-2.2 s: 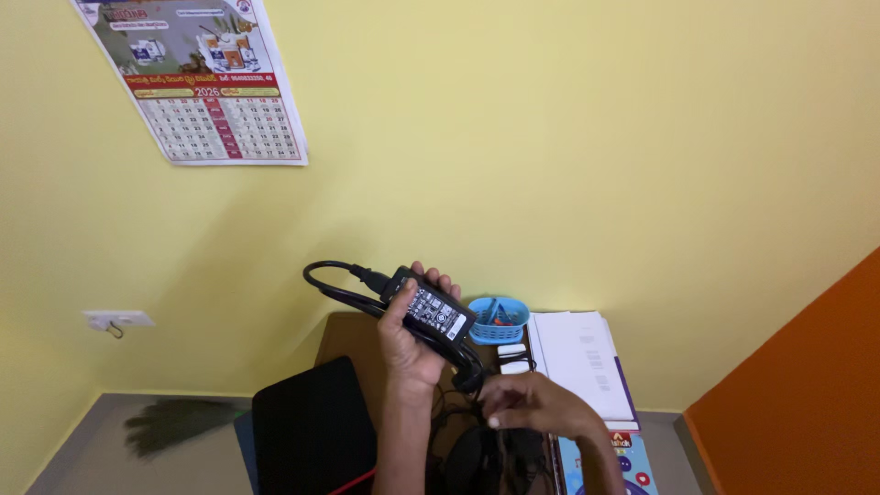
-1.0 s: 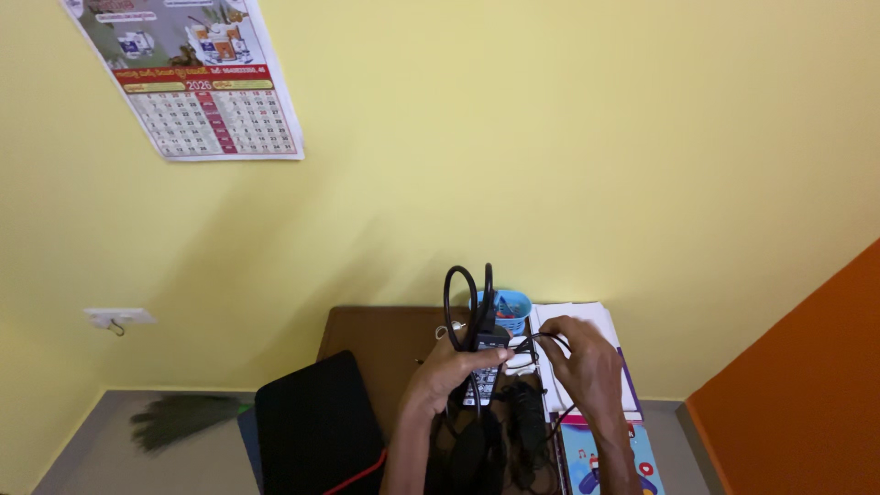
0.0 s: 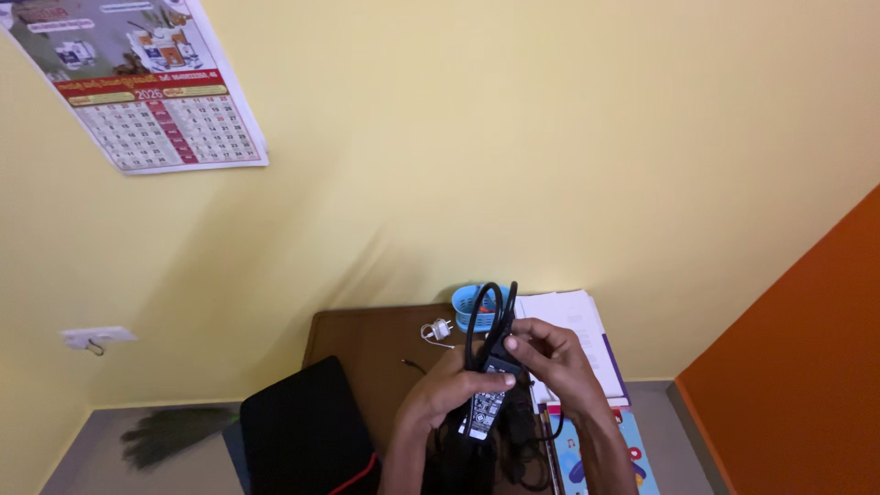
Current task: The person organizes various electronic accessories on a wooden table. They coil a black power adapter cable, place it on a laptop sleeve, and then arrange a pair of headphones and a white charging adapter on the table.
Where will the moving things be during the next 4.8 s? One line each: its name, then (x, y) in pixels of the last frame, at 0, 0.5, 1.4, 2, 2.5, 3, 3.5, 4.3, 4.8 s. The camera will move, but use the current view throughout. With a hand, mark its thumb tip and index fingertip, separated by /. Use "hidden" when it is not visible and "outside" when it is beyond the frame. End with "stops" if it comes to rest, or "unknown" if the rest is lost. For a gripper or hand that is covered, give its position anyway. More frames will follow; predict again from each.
black laptop power adapter with cable: (490, 395) (502, 397) (495, 385) (487, 370) (483, 377) (488, 365) (479, 351) (455, 342) (444, 341)
left hand: (509, 382)/(510, 369) (524, 386)/(524, 359) (515, 360)/(518, 341) (497, 350)/(498, 337) (493, 365)/(495, 354) (504, 371)/(487, 355) (492, 365)/(475, 341) (465, 355)/(443, 319) (454, 303)/(466, 317)
right hand: (510, 342)/(502, 334) (526, 339)/(523, 336) (552, 325)/(533, 319) (506, 331)/(505, 309) (532, 323)/(527, 293) (527, 311)/(508, 296) (540, 317)/(535, 287) (489, 331)/(489, 309) (454, 347)/(451, 328)

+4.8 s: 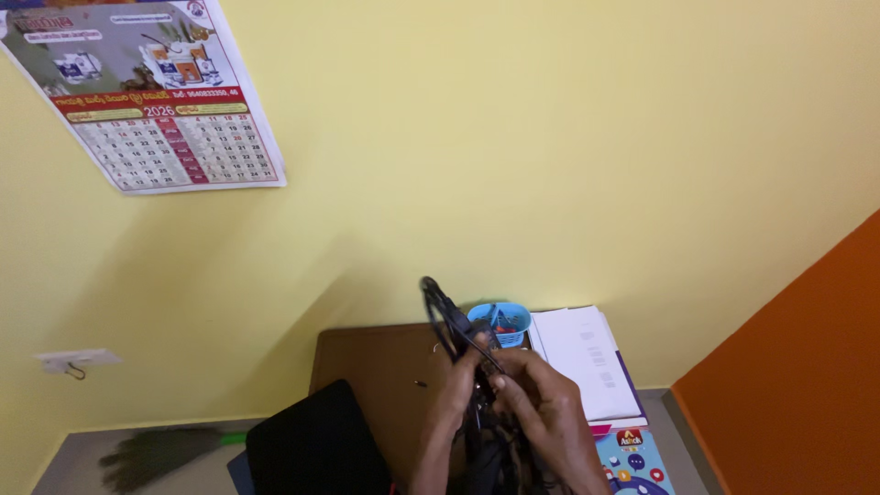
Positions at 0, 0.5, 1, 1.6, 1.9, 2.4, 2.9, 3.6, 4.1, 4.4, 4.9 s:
black laptop power adapter with cable: (480, 371) (470, 343) (462, 350) (447, 362) (452, 365) (470, 353) (465, 359) (455, 369) (449, 385) (432, 386) (377, 396)
left hand: (485, 329)/(495, 342) (433, 316)/(474, 315) (412, 325)/(451, 316) (394, 339)/(430, 332) (401, 338)/(442, 331) (441, 364)/(455, 310) (426, 332)/(440, 320) (430, 336)/(439, 326) (427, 349)/(425, 323) (412, 362)/(406, 322) (350, 388)/(370, 324)
right hand: (498, 381)/(493, 361) (495, 383)/(513, 345) (474, 398)/(483, 357) (456, 435)/(494, 388) (462, 429)/(470, 390) (488, 403)/(489, 396) (483, 414)/(481, 400) (472, 416)/(475, 347) (478, 424)/(465, 368) (471, 432)/(468, 371) (528, 432)/(527, 427)

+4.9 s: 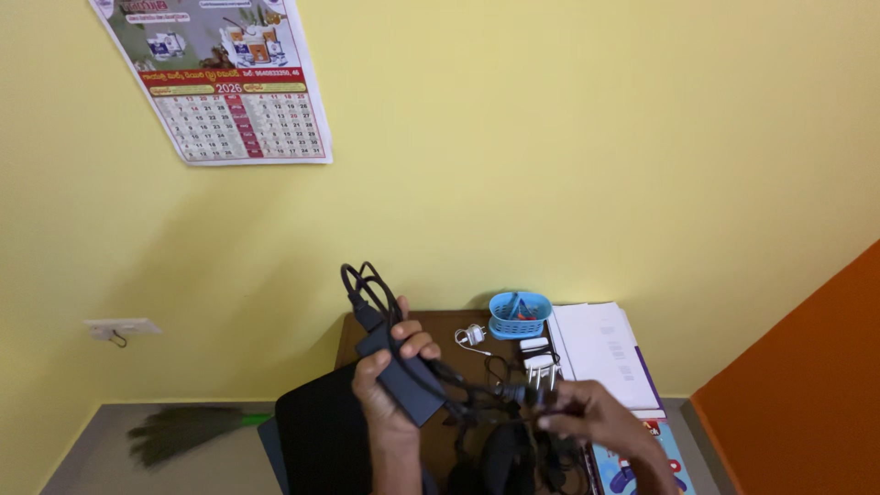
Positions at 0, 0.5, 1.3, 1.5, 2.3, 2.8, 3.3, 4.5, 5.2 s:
black laptop power adapter with cable: (403, 374) (458, 381) (481, 340) (477, 341) (505, 362) (473, 337) (475, 344) (466, 342) (488, 354)
left hand: (383, 358)/(401, 304) (487, 372)/(472, 326) (481, 326)/(470, 310) (460, 332)/(459, 308) (522, 350)/(513, 325) (448, 320)/(454, 312) (431, 319)/(452, 305) (464, 325)/(441, 313) (446, 313)/(480, 315)
right hand: (544, 423)/(544, 419) (575, 325)/(577, 314) (470, 382)/(470, 366) (426, 457)/(425, 450) (549, 331)/(546, 330) (471, 395)/(470, 383) (491, 404)/(477, 399) (498, 364)/(486, 353) (498, 396)/(494, 387)

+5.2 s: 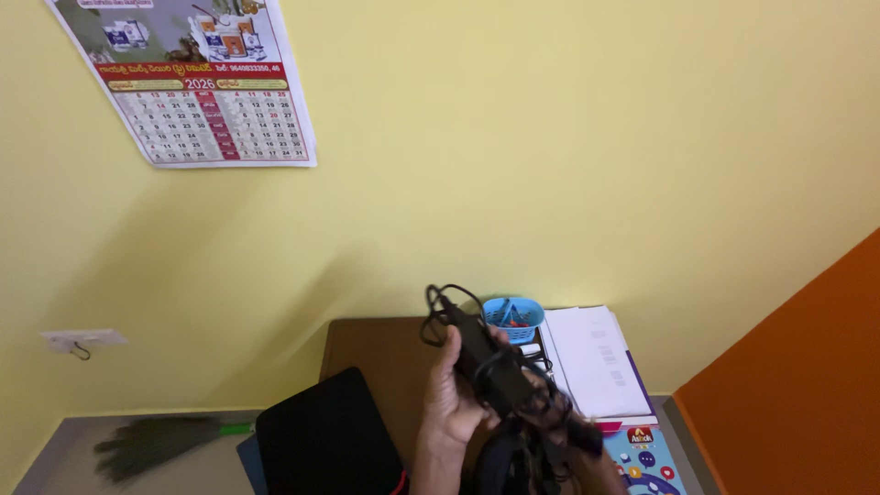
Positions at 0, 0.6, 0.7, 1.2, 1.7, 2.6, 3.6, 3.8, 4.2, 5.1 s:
black laptop power adapter with cable: (491, 368) (491, 370) (491, 372) (460, 346) (468, 375) (471, 401) (416, 396) (419, 397) (439, 408) (452, 391)
left hand: (449, 330)/(484, 331) (513, 359)/(493, 332) (514, 364)/(491, 334) (424, 326)/(440, 320) (431, 328)/(472, 335) (456, 354)/(486, 339) (382, 355)/(429, 330) (384, 356)/(432, 330) (406, 359)/(459, 341) (468, 361)/(451, 342)
right hand: (500, 410)/(495, 400) (532, 338)/(533, 334) (528, 339)/(529, 331) (478, 435)/(471, 420) (514, 393)/(502, 396) (615, 291)/(602, 271) (640, 332)/(629, 310) (629, 345)/(617, 322) (556, 416)/(547, 370) (548, 363)/(544, 377)

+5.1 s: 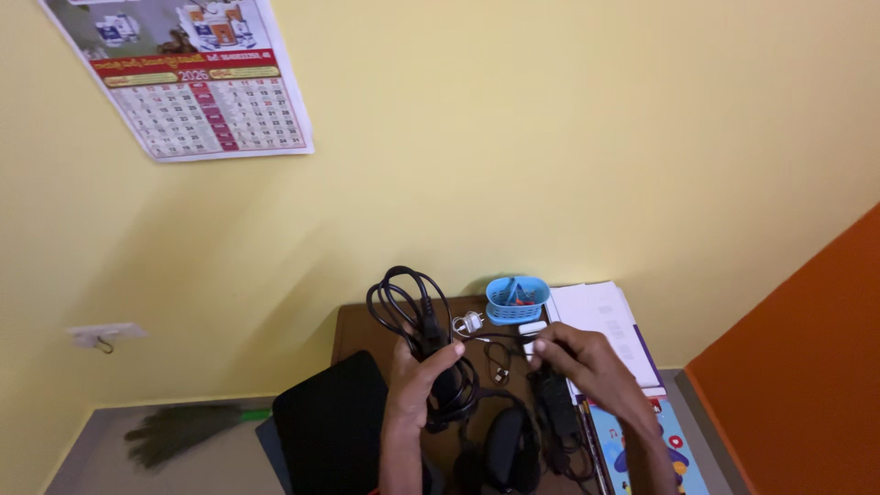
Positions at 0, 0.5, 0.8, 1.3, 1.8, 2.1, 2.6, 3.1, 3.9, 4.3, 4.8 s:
black laptop power adapter with cable: (445, 377) (476, 341) (476, 346) (477, 359) (481, 376) (484, 373) (500, 371) (463, 375) (469, 374) (486, 372) (480, 372)
left hand: (459, 347)/(443, 329) (435, 323)/(454, 307) (427, 318)/(471, 303) (431, 312)/(478, 320) (451, 319)/(480, 326) (451, 314)/(481, 320) (449, 331)/(520, 341) (454, 352)/(483, 346) (467, 350)/(484, 334) (500, 371)/(497, 330) (496, 357)/(496, 324)
right hand: (538, 344)/(536, 358) (460, 425)/(443, 401) (498, 417)/(486, 404) (511, 368)/(501, 373) (511, 347)/(512, 363) (525, 350)/(503, 338) (538, 325)/(523, 340) (569, 333)/(540, 321) (565, 310)/(551, 312) (535, 315)/(524, 301) (525, 328)/(522, 308)

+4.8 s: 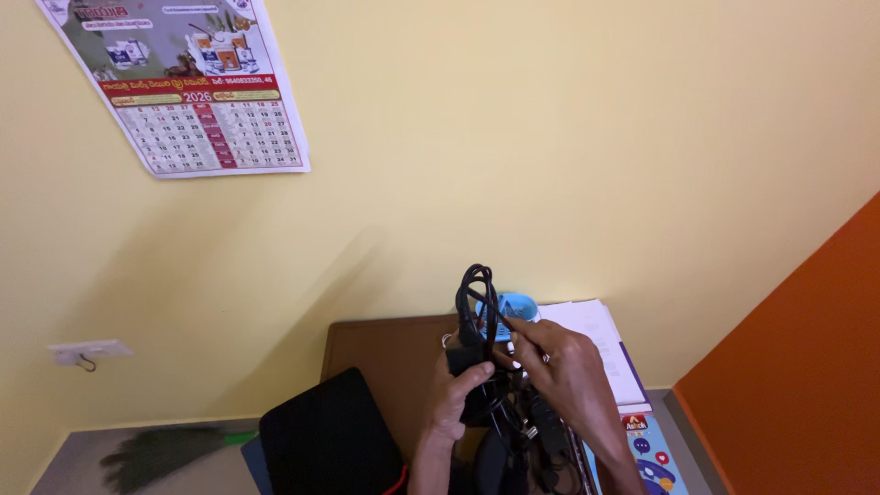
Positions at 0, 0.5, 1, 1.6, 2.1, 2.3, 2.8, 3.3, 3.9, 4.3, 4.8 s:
black laptop power adapter with cable: (476, 382) (478, 396) (450, 389) (454, 355) (449, 352) (459, 362) (462, 380) (448, 379) (450, 361) (453, 360) (461, 351)
left hand: (492, 367)/(491, 336) (473, 371)/(501, 355) (426, 355)/(464, 313) (416, 334)/(441, 313) (455, 338)/(434, 316) (475, 350)/(458, 325) (459, 354)/(453, 337) (414, 336)/(444, 332) (400, 329)/(437, 313) (403, 329)/(442, 315) (423, 335)/(440, 317)
right hand: (520, 338)/(516, 318) (539, 307)/(541, 294) (525, 377)/(521, 344) (470, 389)/(463, 393) (470, 427)/(479, 446) (494, 371)/(492, 399) (568, 305)/(555, 326) (508, 337)/(501, 339) (490, 365)/(482, 350) (508, 358)/(540, 319) (476, 389)/(482, 374)

